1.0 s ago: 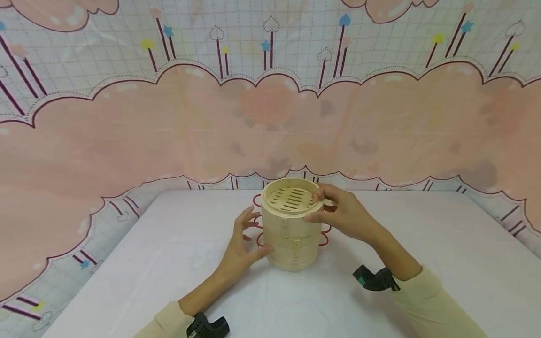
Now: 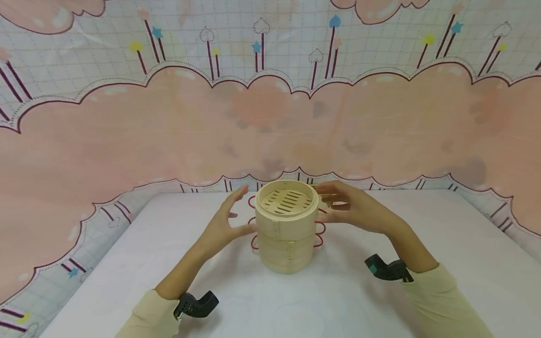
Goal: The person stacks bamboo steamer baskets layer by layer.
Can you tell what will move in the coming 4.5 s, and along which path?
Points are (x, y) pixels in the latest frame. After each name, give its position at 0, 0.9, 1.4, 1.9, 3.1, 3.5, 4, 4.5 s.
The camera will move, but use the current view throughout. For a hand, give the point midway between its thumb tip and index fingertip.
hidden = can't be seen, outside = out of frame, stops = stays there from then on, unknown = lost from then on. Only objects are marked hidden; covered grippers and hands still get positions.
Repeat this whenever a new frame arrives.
left hand: (249, 206) (256, 209) (256, 209) (256, 208) (257, 210) (258, 211) (258, 213) (258, 215)
right hand: (311, 204) (309, 205) (310, 204) (310, 202) (311, 203) (313, 204) (313, 204) (326, 192)

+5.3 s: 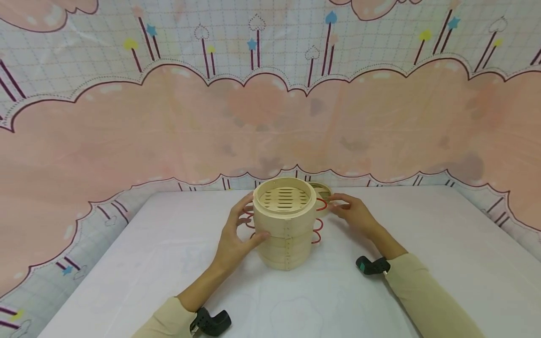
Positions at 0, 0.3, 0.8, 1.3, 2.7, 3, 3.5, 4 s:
woven bamboo steamer lid: (321, 196) (321, 196) (322, 197) (323, 200) (326, 201) (327, 198) (329, 180) (331, 170)
right hand: (323, 203) (317, 208) (314, 215) (318, 216) (322, 213) (327, 207) (336, 190) (340, 182)

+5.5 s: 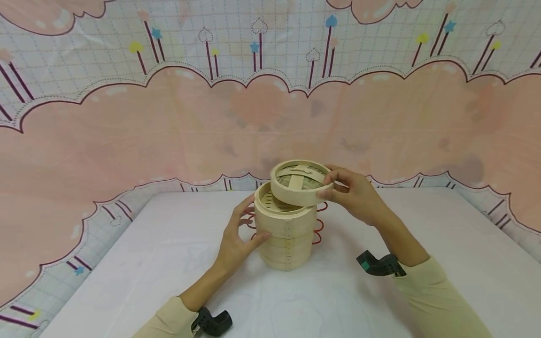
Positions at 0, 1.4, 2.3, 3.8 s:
woven bamboo steamer lid: (301, 182) (288, 186) stops
right hand: (317, 191) (304, 196) stops

